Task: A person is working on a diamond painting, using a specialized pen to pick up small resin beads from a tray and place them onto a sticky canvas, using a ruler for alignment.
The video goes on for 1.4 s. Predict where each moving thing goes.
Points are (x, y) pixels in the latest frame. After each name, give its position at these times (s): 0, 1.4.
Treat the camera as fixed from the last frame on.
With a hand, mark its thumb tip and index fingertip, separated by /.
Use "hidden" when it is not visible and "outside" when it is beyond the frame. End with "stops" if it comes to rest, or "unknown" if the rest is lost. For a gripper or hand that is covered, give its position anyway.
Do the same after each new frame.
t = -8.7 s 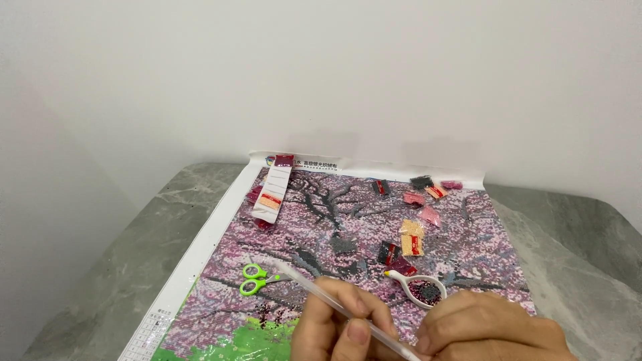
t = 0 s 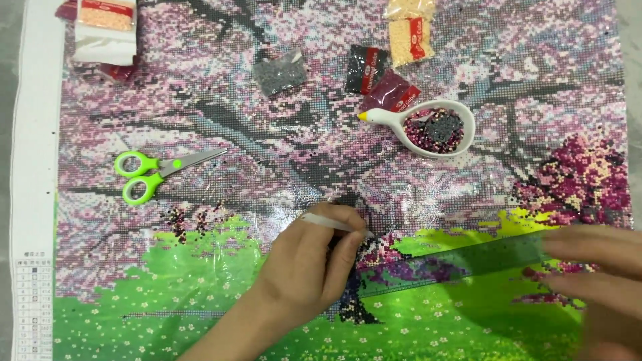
translucent white applicator pen: (336, 224) (210, 231)
transparent blue-green ruler: (456, 263) (372, 319)
left hand: (355, 238)/(359, 227) (195, 273)/(187, 244)
right hand: (603, 347)/(550, 277) (440, 304)/(460, 282)

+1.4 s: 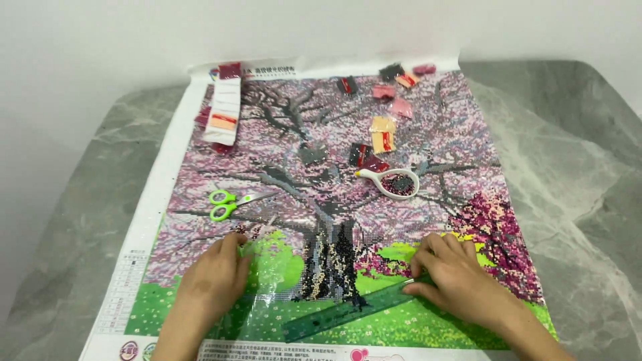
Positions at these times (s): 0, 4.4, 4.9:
transparent blue-green ruler: (359, 308) (341, 307) (341, 307)
right hand: (404, 293)/(416, 278) (394, 286)/(389, 264) (408, 268)/(406, 236)

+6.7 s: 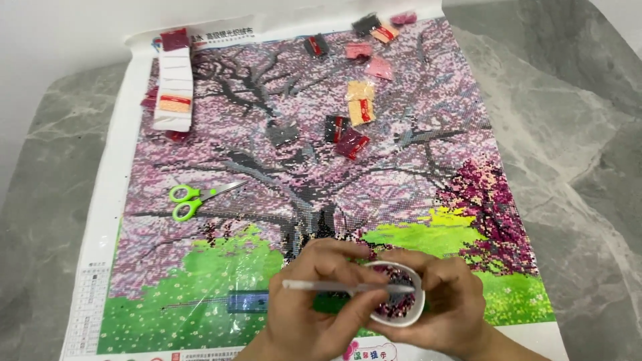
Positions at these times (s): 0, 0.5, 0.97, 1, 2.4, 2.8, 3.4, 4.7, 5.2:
translucent white applicator pen: (347, 287) (365, 295) (366, 295) (366, 296) (369, 294) (369, 293) (368, 291) (365, 288) (364, 286)
white duck-shaped bead dish: (393, 293) (405, 295) (406, 294) (407, 294) (406, 292) (406, 292) (406, 290) (404, 285) (404, 284)
left hand: (381, 289)/(358, 284) (402, 289)/(379, 286) (402, 294)/(379, 285) (402, 294)/(379, 285) (404, 293)/(386, 283) (405, 293)/(388, 283) (403, 288)/(384, 285) (401, 285)/(382, 280) (401, 285)/(381, 279)
right hand: (373, 330)/(420, 286) (391, 339)/(436, 297) (387, 332)/(437, 295) (387, 332)/(437, 294) (388, 335)/(437, 295) (390, 334)/(437, 295) (388, 332)/(439, 293) (389, 329)/(436, 291) (388, 329)/(435, 289)

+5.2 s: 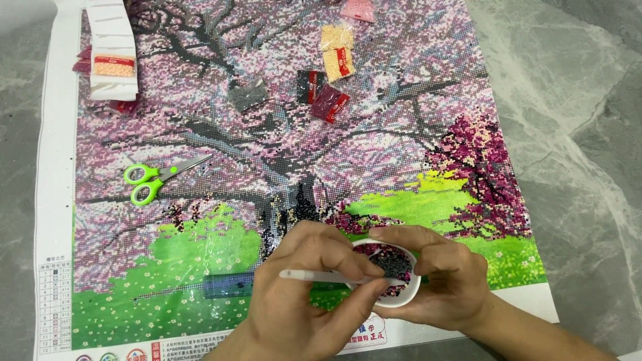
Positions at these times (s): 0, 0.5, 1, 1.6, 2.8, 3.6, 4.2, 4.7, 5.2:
translucent white applicator pen: (341, 278) (325, 266) (307, 272) (293, 278) (320, 258) (321, 257) (315, 261) (156, 225) (180, 214)
white duck-shaped bead dish: (386, 271) (382, 267) (377, 265) (385, 187) stops
left hand: (383, 277)/(358, 273) (362, 279)/(330, 261) (338, 289)/(300, 257) (326, 301)/(291, 267) (352, 276)/(325, 250) (354, 276)/(329, 250) (347, 283)/(321, 254) (191, 230)/(157, 217) (211, 216)/(188, 209)
right hand: (371, 315)/(422, 272) (361, 307)/(417, 269) (358, 298)/(406, 269) (373, 214)/(417, 211) (397, 298)/(382, 280) (393, 296)/(381, 281) (393, 293)/(383, 274) (364, 286)/(366, 285) (333, 273)/(342, 280)

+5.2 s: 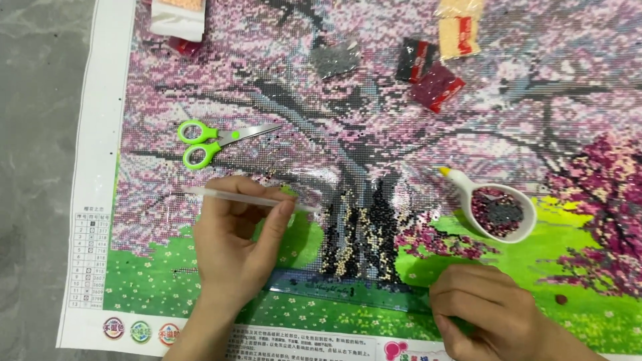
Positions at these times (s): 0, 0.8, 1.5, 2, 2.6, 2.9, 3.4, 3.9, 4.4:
translucent white applicator pen: (253, 200) (266, 191) (271, 193) (270, 194) (267, 191) stops
left hand: (288, 208)/(263, 195) (297, 198)/(276, 186) (303, 199)/(281, 188) (303, 199)/(281, 189) (299, 196)/(277, 186) stops
right hand: (435, 313)/(437, 318) (423, 302)/(436, 321) stops

